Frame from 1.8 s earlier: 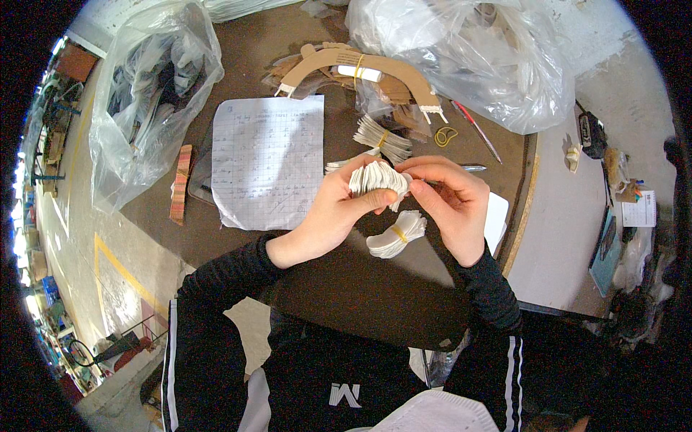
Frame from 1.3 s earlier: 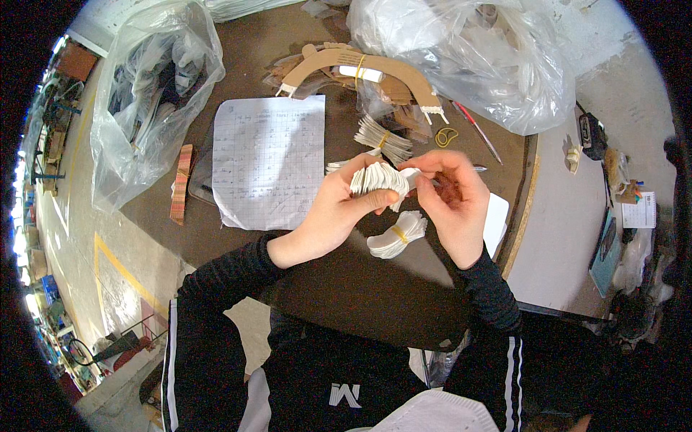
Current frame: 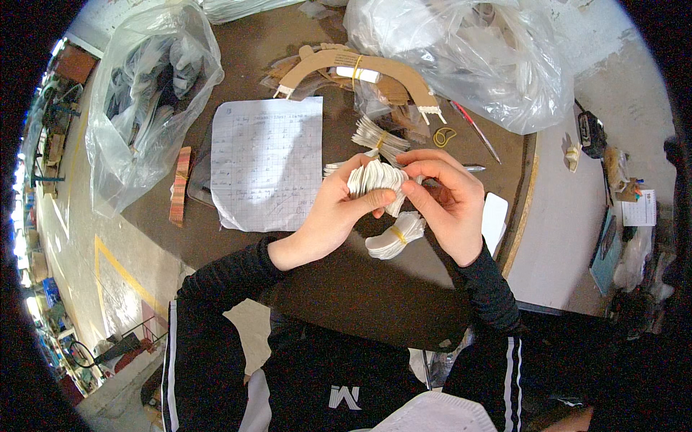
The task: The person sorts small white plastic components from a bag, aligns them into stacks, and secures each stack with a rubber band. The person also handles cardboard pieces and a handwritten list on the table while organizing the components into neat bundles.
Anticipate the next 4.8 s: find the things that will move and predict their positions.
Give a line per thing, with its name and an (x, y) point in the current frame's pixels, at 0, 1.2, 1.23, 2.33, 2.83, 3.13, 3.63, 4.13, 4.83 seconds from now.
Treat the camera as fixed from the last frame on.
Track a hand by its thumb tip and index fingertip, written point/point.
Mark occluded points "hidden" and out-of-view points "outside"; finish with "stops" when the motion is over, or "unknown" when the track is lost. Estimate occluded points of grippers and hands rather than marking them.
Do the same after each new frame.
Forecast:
small stack of white curved pieces: hidden hidden hidden hidden hidden hidden hidden (409, 184) (464, 149)
left hand: (394, 193)/(386, 175) (393, 195)/(391, 183) (393, 194)/(391, 182) (391, 190)/(396, 180) (391, 188)/(397, 175) (392, 190)/(397, 177) (393, 200)/(390, 182) (386, 187)/(390, 168) (379, 173)/(395, 180)
right hand: (406, 185)/(406, 173) (412, 184)/(406, 174) (412, 184)/(406, 173) (408, 186)/(407, 174) (412, 173)/(409, 163) (404, 183)/(404, 172) (406, 182)/(420, 161) (416, 179)/(413, 160) (473, 139)/(477, 126)

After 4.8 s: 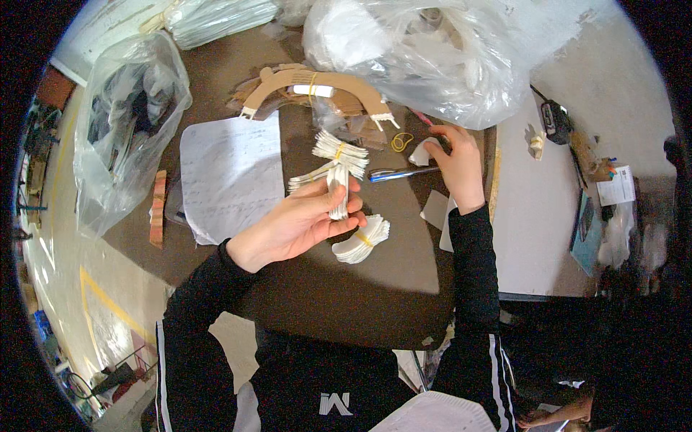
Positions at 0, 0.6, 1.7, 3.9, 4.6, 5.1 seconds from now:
stack of white curved pieces: (338, 191) (349, 203) (352, 189) (355, 198) stops
left hand: (340, 182)/(356, 188) (349, 196)/(369, 191) (351, 208)/(357, 188) stops
right hand: (433, 141)/(436, 129) (347, 231)/(338, 173) (368, 192)/(366, 167) (375, 196)/(370, 186) (376, 191)/(371, 185) (373, 185)/(372, 177)

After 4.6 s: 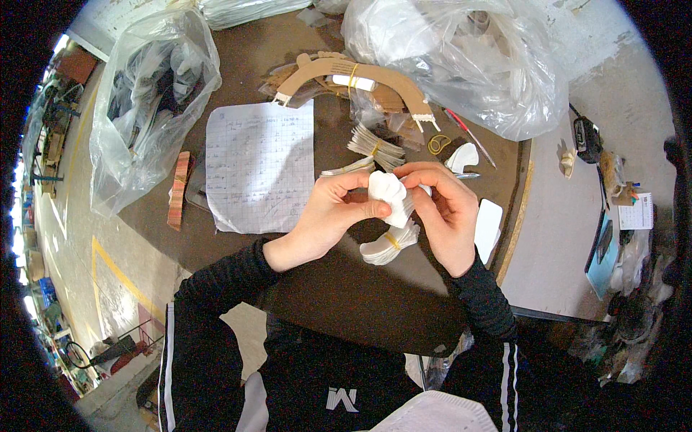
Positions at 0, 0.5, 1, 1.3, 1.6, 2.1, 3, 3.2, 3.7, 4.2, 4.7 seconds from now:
stack of white curved pieces: (389, 197) (389, 194) (384, 192) (388, 195) (389, 198) (396, 203) (388, 208) (387, 203) (389, 211) (393, 208) (395, 203)
small stack of white curved pieces: (463, 158) (463, 158) (463, 158) (463, 158) (463, 158) (463, 158) (463, 158) (463, 158) (463, 158) (463, 158) (462, 174)
blue ballpoint pen: (465, 176) (465, 176) (465, 176) (465, 176) (465, 176) (465, 176) (465, 176) (465, 176) (465, 176) (465, 176) (433, 176)
left hand: (386, 212)/(391, 193) (387, 207)/(386, 182) (381, 198)/(383, 182) (380, 197)/(385, 185) (382, 202)/(389, 190) (389, 220)/(389, 217) (377, 219)/(380, 197) (377, 220)/(379, 193) (378, 225)/(381, 195) (375, 219)/(380, 198) (386, 209)/(398, 215)
right hand: (410, 192)/(406, 186) (407, 186)/(407, 178) (404, 184)/(404, 174) (404, 183)/(403, 173) (404, 186)/(402, 174) (391, 200)/(385, 179) (402, 216)/(400, 200) (403, 212)/(398, 193) (401, 223)/(399, 199) (471, 158)/(466, 130) (470, 175)/(470, 160)

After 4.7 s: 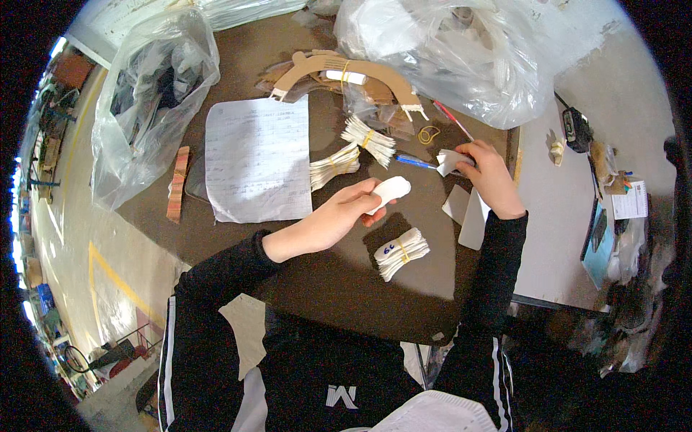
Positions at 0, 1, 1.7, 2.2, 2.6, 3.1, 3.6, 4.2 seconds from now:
stack of white curved pieces: (388, 192) (381, 188) (385, 189) (378, 177) (384, 179) (384, 180) (384, 182) (368, 173)
small stack of white curved pieces: (452, 162) (378, 173) hidden hidden hidden hidden hidden hidden
left hand: (380, 198)/(392, 204) (372, 189)/(371, 169) (368, 202)/(373, 173) (370, 180)/(393, 186) (381, 191)/(397, 184) (376, 179)/(397, 186) stops
right hand: (461, 166)/(460, 151) (397, 198)/(385, 177) (390, 205)/(385, 170) (389, 194)/(387, 147) (392, 185)/(392, 156) (397, 178)/(396, 160) (397, 181)/(397, 168) (408, 185)/(406, 173)

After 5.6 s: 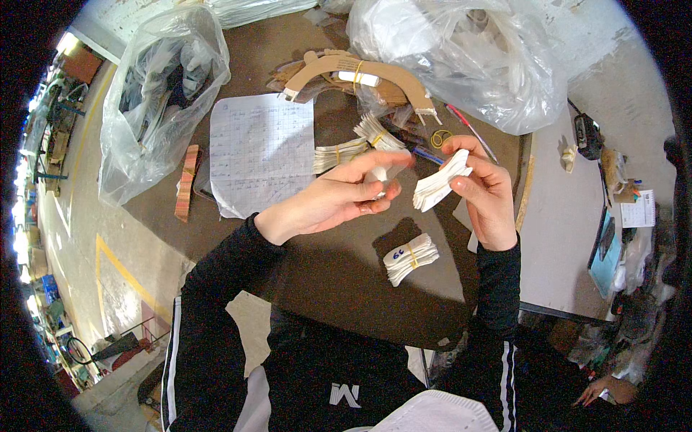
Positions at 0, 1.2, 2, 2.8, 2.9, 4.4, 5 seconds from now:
stack of white curved pieces: (377, 178) (385, 200) (391, 189) (393, 187) (392, 188) (368, 142) (391, 195)
yellow rubber band: (440, 137) (440, 137) (439, 139) (456, 164) (454, 165) (396, 165) (395, 211)
left hand: (383, 182)/(407, 171) (378, 218)/(379, 179) (375, 209)/(385, 170) (373, 200)/(388, 164) (374, 201)/(388, 164) (360, 149)/(371, 133) (384, 204)/(384, 167)
right hand: (448, 184)/(436, 171) (389, 217)/(380, 181) (450, 151)/(444, 138) (465, 148)/(462, 130) (463, 149)/(460, 130) (417, 186)/(424, 191) (379, 230)/(378, 186)

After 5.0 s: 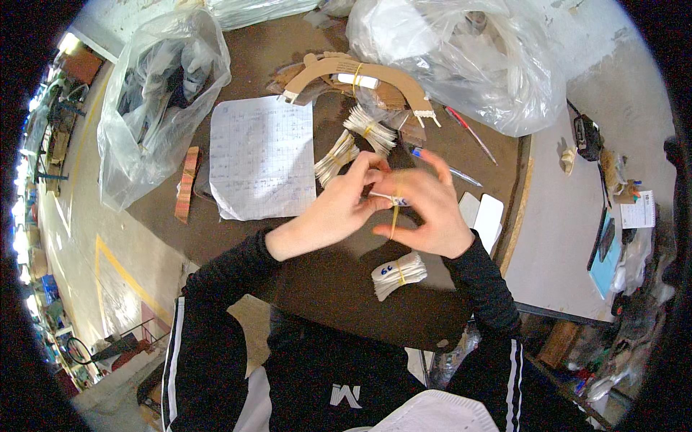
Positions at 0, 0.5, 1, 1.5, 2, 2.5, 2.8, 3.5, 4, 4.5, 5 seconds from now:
stack of white curved pieces: (391, 198) (363, 131) (388, 183) (405, 181) (403, 178) (403, 178) (403, 178) (403, 178) (403, 178) hidden hidden
yellow rubber band: (395, 214) (414, 150) (390, 185) (408, 180) (409, 179) (409, 177) (409, 176) (409, 176) hidden hidden hidden
banded bundle of white curved pieces: (335, 159) (335, 159) (335, 159) (348, 157) (376, 213) (371, 212) (369, 200) (372, 158) (339, 143) (387, 174) (389, 184)
yellow rubber band: hidden hidden hidden hidden (380, 213) (368, 214) (411, 202) (397, 162) (391, 162) hidden hidden
left hand: (384, 206)/(384, 169) (349, 140)/(354, 119) (377, 196)/(377, 160) (348, 172)/(341, 153) (377, 220)/(385, 225) (373, 199)/(382, 218) (367, 187)/(379, 205) (356, 152)/(385, 147) (319, 124)/(358, 130) (388, 190)/(395, 169) (391, 206)/(394, 177)
right hand: (379, 232)/(378, 189) (470, 177)/(430, 125) (399, 198)/(400, 183) (425, 175)/(421, 163) (403, 200)/(396, 190) (428, 207)/(433, 219) (485, 162)/(479, 198) (433, 173)/(424, 187) (474, 161)/(474, 186) (415, 179)/(406, 169) (400, 194)/(404, 169)

